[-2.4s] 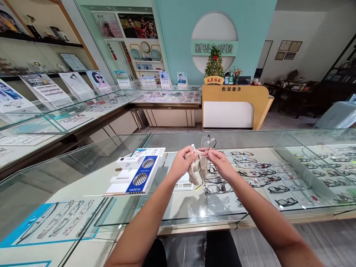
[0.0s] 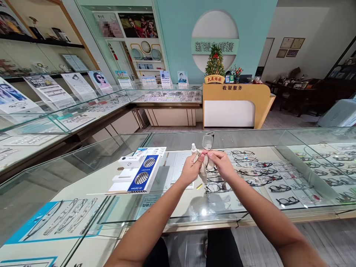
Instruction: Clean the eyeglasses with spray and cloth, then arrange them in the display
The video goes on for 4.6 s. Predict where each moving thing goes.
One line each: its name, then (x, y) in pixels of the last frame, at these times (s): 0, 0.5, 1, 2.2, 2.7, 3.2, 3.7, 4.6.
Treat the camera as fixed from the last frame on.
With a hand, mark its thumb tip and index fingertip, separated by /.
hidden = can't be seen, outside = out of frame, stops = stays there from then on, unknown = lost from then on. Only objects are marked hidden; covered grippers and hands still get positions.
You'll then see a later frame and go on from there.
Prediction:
beige cleaning cloth: (201, 168) (203, 165) (201, 157) (197, 164) (200, 159) (196, 162) (182, 148) (181, 149)
half-rim eyeglasses with tag: (207, 147) (206, 147) (207, 148) (204, 160) (206, 160) (202, 161) (208, 152) (209, 149)
left hand: (205, 154)/(209, 157) (207, 156)/(208, 157) (194, 147)/(203, 155) (201, 151)/(200, 158) (209, 164)/(202, 154) (195, 147)/(194, 159) (167, 135)/(175, 140) (182, 143)/(178, 139)
right hand: (207, 153)/(203, 157) (206, 155)/(205, 159) (210, 155)/(209, 160) (202, 166)/(201, 171) (206, 161)/(205, 166) (202, 164)/(201, 170) (210, 155)/(210, 161) (215, 151)/(214, 157)

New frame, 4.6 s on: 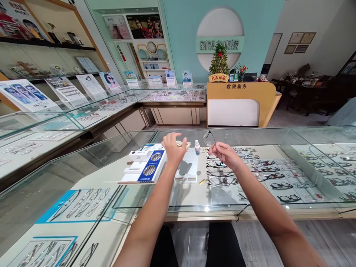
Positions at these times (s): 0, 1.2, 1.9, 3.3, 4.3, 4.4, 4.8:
half-rim eyeglasses with tag: (211, 144) (198, 113) (201, 107) (203, 106) (198, 107) stops
left hand: (186, 139)/(182, 136) (194, 119)/(172, 104) (195, 118)/(178, 101) (192, 113)/(182, 101) (192, 118)/(173, 98) (192, 117)/(175, 97) (194, 116)/(178, 97)
right hand: (216, 146)/(215, 152) (211, 124)/(221, 107) (217, 116)/(224, 103) (219, 114)/(225, 101) (217, 116)/(220, 104) (217, 115)/(222, 101) (215, 119)/(224, 99)

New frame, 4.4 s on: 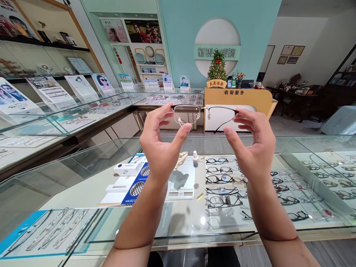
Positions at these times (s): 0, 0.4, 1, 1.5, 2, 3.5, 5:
half-rim eyeglasses with tag: (204, 116) (204, 116) (203, 117) (206, 120) (207, 121) (210, 133) (190, 204)
left hand: (194, 130)/(173, 104) (196, 129)/(176, 104) (198, 130)/(166, 109) (202, 134)/(172, 111) (203, 133)/(175, 110) (207, 133)/(212, 139) (168, 238)/(173, 241)
right hand: (226, 128)/(233, 111) (224, 133)/(237, 109) (238, 124)/(233, 108) (243, 118)/(237, 117) (242, 117)/(240, 120) (214, 150)/(211, 148) (236, 212)/(234, 211)

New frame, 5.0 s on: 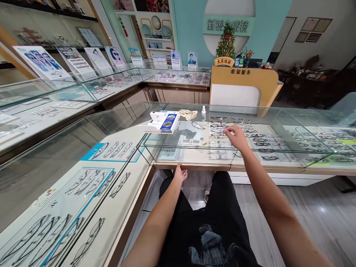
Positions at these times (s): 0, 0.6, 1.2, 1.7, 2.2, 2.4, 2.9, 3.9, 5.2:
half-rim eyeglasses with tag: (197, 125) (197, 125) (196, 126) (177, 151) (180, 147) (178, 140) hidden hidden hidden
white display drawer: (192, 166) (191, 169) (191, 184) (189, 180) stops
two thin-framed eyeglasses (bunch): (218, 132) (218, 132) (218, 132) (218, 132) (218, 132) (218, 132) (218, 132) (218, 132) (205, 140)
left hand: (181, 163)/(184, 166) (180, 170)/(182, 175) (176, 194)/(175, 199) (181, 212)/(177, 217) (150, 151)/(136, 139) (142, 152)/(137, 139) (136, 151)/(135, 139) (139, 149)/(137, 137) (142, 149)/(138, 137)
right hand: (224, 130)/(223, 133) (209, 123)/(208, 127) (192, 121)/(194, 126) (182, 153)/(184, 157) (180, 149)/(180, 149) (177, 140)/(178, 142) (174, 137)/(176, 138) (186, 168)/(191, 170) (214, 140)/(209, 141)

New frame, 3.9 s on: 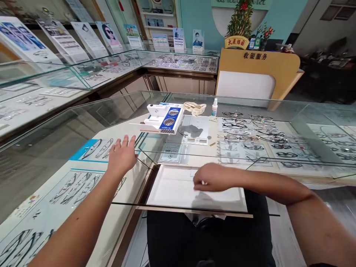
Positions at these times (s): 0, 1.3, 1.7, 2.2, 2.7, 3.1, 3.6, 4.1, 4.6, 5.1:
two thin-framed eyeglasses (bunch): (236, 136) (220, 146) (202, 165) (200, 152) (200, 153) (199, 154) (199, 155) (203, 155) stops
left hand: (135, 151)/(133, 136) (139, 152)/(133, 136) (140, 152)/(133, 136) stops
right hand: (195, 183)/(201, 186) (232, 147)/(225, 147) (211, 168)/(209, 170) (206, 154)/(206, 154) (206, 153)/(204, 152) (203, 157)/(203, 157) (204, 159)/(203, 158) (199, 171)/(201, 173) (236, 126)/(234, 123) (235, 123)/(234, 123)

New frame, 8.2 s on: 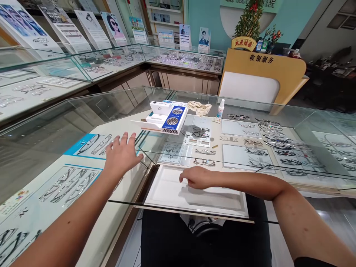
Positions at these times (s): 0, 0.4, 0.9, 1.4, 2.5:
dark-framed eyeglasses: (238, 117) (237, 116) (235, 114) (208, 161) (200, 126)
right hand: (189, 181)/(181, 183) (232, 123)/(228, 127) (238, 120)/(235, 121) (219, 177)/(214, 173) (199, 130)/(201, 129)

